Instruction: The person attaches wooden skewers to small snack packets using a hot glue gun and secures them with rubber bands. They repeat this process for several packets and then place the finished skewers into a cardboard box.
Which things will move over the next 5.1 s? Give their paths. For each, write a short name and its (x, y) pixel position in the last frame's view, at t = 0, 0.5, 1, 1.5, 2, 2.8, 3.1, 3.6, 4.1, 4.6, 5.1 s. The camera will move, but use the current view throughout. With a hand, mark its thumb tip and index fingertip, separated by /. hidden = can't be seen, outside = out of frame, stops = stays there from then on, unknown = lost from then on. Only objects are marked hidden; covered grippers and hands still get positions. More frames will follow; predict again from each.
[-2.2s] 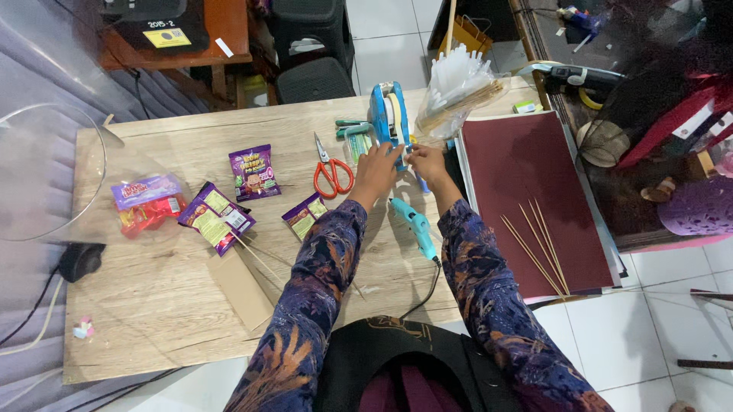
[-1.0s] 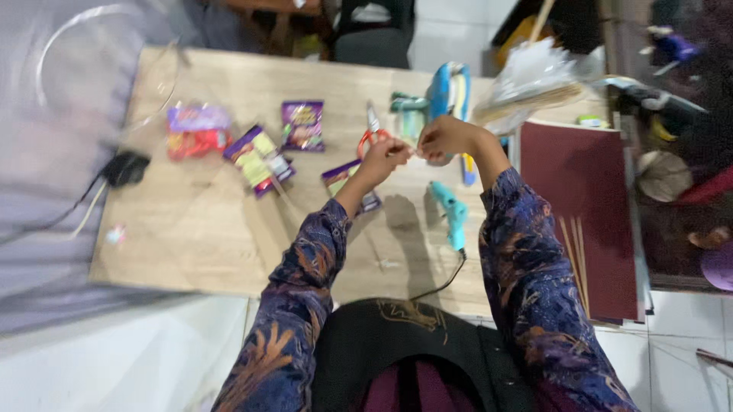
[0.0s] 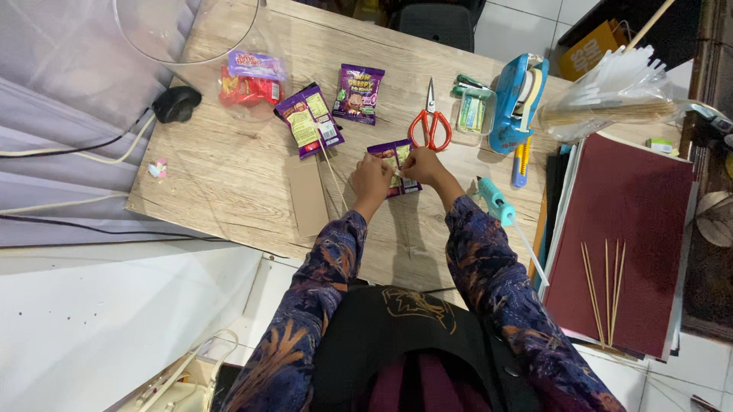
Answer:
purple snack packet: (394, 166) (394, 164) (395, 165) (397, 167) (399, 171) (388, 141) (391, 135) (364, 101) stops
purple snack packet: (357, 94) (357, 94) (357, 94) (357, 94) (357, 94) (363, 85) (363, 81) (326, 96) (383, 156) (409, 196) (407, 187)
left hand: (391, 169)/(387, 171) (390, 166)/(386, 171) (390, 169)/(381, 164) (395, 172)/(385, 167) (381, 144)/(381, 132) (380, 124)/(375, 115) (379, 116)/(367, 109) (321, 119)/(308, 111) (362, 174)/(350, 158) (392, 213)/(395, 173) (403, 219)/(402, 204)
right hand: (402, 175)/(402, 170) (403, 171)/(405, 169) (403, 173)/(404, 170) (402, 172)/(406, 168) (401, 197)/(413, 187) (373, 194)/(383, 161) (374, 189)/(384, 154) (351, 156)/(361, 120) (393, 148)/(395, 141) (415, 207)/(437, 181) (403, 225)/(412, 197)

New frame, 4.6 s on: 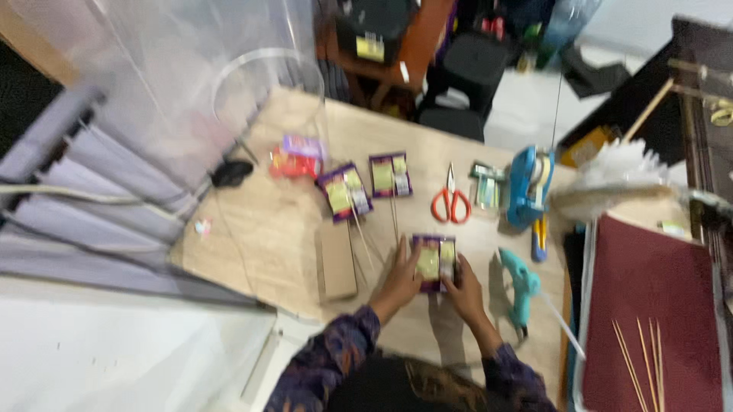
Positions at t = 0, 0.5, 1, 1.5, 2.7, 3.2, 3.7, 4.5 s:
wooden skewer: hidden hidden hidden hidden hidden hidden (627, 366) (510, 286)
left hand: (418, 276)/(421, 239) (427, 286)/(426, 271) (429, 286)/(426, 269) (431, 277)/(435, 269) (442, 279)/(451, 253) (504, 348)/(505, 345) (513, 361)/(505, 366) (479, 304)/(487, 291)
right hand: (439, 274)/(459, 250) (426, 293)/(435, 265) (428, 309)/(434, 283) (440, 293)/(446, 270) (447, 287)/(451, 261) (683, 389)/(684, 381) (643, 392)/(640, 390) (506, 299)/(499, 285)

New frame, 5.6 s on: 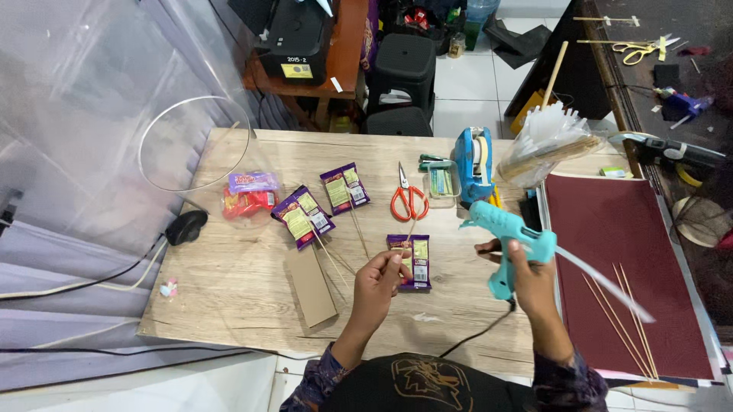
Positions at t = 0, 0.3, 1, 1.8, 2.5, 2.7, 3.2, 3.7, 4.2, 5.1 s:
purple snack packet: (410, 261) (410, 261) (410, 261) (410, 261) (410, 261) (410, 261) (410, 261) (410, 261) (410, 261) (390, 237)
teal hot glue gun: (512, 237) (519, 250) (504, 257) (508, 250) (515, 244) (517, 242) (493, 252) (489, 258) stops
wooden skewer: (405, 244) (408, 246) (413, 251) (418, 247) (419, 249) (419, 248) (416, 244) (419, 253) (421, 258) (405, 275)
left hand: (397, 256)/(410, 255) (400, 261)/(408, 257) (404, 267)/(411, 262) (405, 266)/(414, 260) (408, 266)/(416, 261) (409, 266)/(417, 262) (406, 259)/(415, 251) (419, 257)/(420, 248) (424, 266)/(422, 258) (389, 256)/(384, 239)
right hand: (506, 235)/(495, 227) (488, 258)/(488, 238) (487, 256)/(502, 263) (493, 250)/(506, 263) (504, 253)/(505, 245) (499, 248)/(513, 250) (464, 247)/(481, 256) (477, 281)/(511, 285) (424, 270)/(423, 264) (412, 292)/(413, 286)

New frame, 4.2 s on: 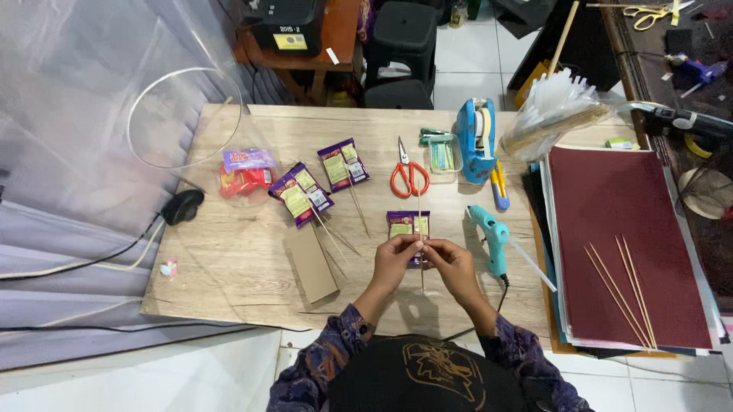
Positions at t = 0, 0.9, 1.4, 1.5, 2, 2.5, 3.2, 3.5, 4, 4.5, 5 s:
purple snack packet: (408, 231) (387, 214) stops
wooden skewer: (420, 236) (405, 253) (404, 253) (404, 252) (404, 253) (403, 252) (409, 259) stops
left hand: (424, 244)/(421, 236) (388, 234)/(383, 217) (387, 234)/(382, 217) (388, 235)/(383, 217) (388, 235)/(382, 217) (388, 236)/(383, 217) (483, 184)/(480, 160) (482, 185)/(482, 160) (477, 183)/(483, 159) (473, 186)/(486, 163) (472, 182)/(487, 163)
right hand: (424, 248)/(422, 242) (412, 269)/(412, 264) (409, 267)/(409, 260) (409, 267)/(409, 259) (409, 268)/(409, 262) (410, 268)/(410, 264) (500, 148)/(504, 152) (483, 155)/(489, 160) (486, 160)/(495, 162) (483, 175)/(484, 175) (481, 174)/(483, 176)

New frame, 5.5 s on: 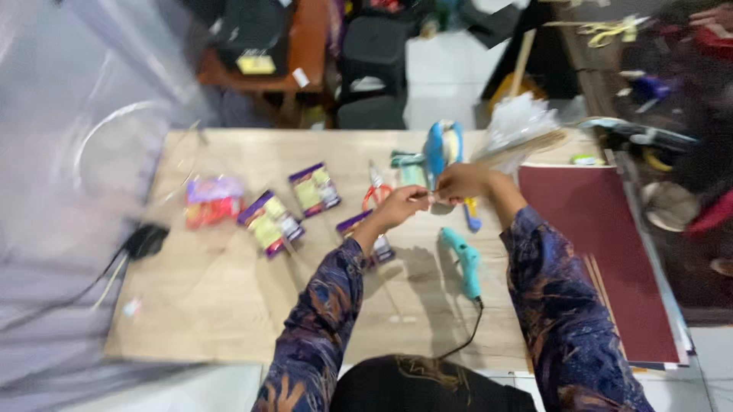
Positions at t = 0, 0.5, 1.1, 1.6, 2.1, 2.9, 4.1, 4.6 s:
piece of clear tape: (433, 197) (366, 241) (368, 242) (368, 241) (367, 242) (369, 242) hidden hidden
left hand: (431, 201)/(432, 192) (363, 241)/(363, 240) (359, 243)/(359, 246) (359, 241)/(358, 244) (360, 242)/(358, 244) (363, 240)/(358, 242) (366, 258)/(363, 237) (361, 253)/(362, 235)
right hand: (442, 196)/(442, 200) (371, 242)/(371, 237) (371, 241)/(373, 240) (371, 241)/(372, 239) (370, 240)/(373, 240) (374, 243)/(376, 242) (379, 265)/(371, 242) (394, 259)/(373, 238)

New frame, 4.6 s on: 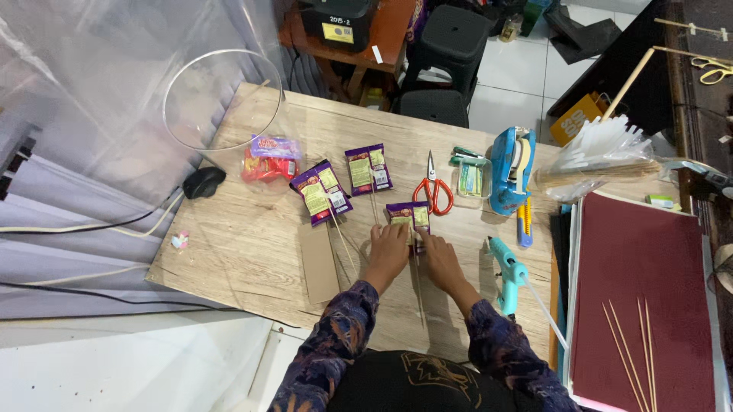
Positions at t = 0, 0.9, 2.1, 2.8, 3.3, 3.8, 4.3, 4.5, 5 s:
purple snack packet: (368, 169) (368, 169) (362, 169) (357, 158) (348, 163) stops
purple snack packet: (408, 222) (409, 223) (408, 162) (399, 157) stops
purple snack packet: (321, 192) (321, 192) (321, 192) (321, 192) (321, 190) (374, 166) (382, 159) (382, 159) (376, 154)
black and magenta snack packet: hidden hidden hidden hidden hidden (317, 189) (315, 185) (315, 182) (339, 169)
wooden skewer: (417, 278) hidden hidden (407, 209) (407, 206) hidden hidden hidden hidden
left hand: (403, 241)/(407, 224) (404, 238)/(400, 221) (374, 231)/(373, 228) (377, 220)/(373, 210) (329, 216)/(322, 204) (376, 194)/(378, 195) (344, 214)/(325, 204) (345, 211)/(319, 190) (350, 195)/(341, 177)
right hand: (432, 256)/(417, 230) (412, 252)/(414, 232) (417, 170)/(431, 157) (417, 203)/(422, 195) (410, 220)/(416, 213) (386, 183)/(377, 195) (389, 170)/(399, 161) (391, 172)/(408, 150) (361, 170)/(354, 183)

